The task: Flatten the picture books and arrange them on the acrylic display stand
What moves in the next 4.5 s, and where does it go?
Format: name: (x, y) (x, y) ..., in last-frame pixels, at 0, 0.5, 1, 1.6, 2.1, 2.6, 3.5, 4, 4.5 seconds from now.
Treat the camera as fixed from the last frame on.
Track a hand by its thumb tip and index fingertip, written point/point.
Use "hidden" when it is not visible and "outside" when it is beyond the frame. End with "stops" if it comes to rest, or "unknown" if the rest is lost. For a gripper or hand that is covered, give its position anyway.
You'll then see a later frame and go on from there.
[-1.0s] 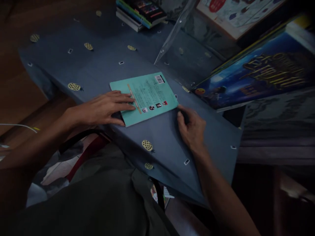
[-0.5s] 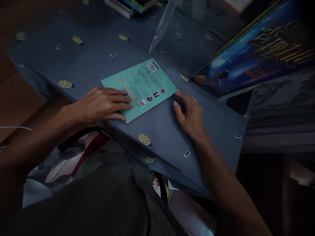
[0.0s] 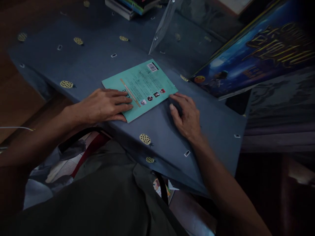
teal picture book: (140, 90) (139, 89) (139, 88) (139, 87) (139, 88) (140, 86) (139, 97) (143, 109) (137, 119)
left hand: (127, 121)/(132, 110) (129, 117)/(133, 109) (129, 114)/(134, 109) (128, 114)/(134, 109) (128, 114)/(133, 109) (128, 103)/(133, 101) (121, 83)/(125, 80) unknown
right hand: (170, 107)/(167, 96) (171, 108)/(164, 100) (155, 120)/(144, 111) (147, 124)/(136, 115) (142, 127)/(131, 118) (131, 131)/(123, 129) (163, 94)/(164, 85) (159, 116)/(164, 98) (153, 162)/(157, 124)

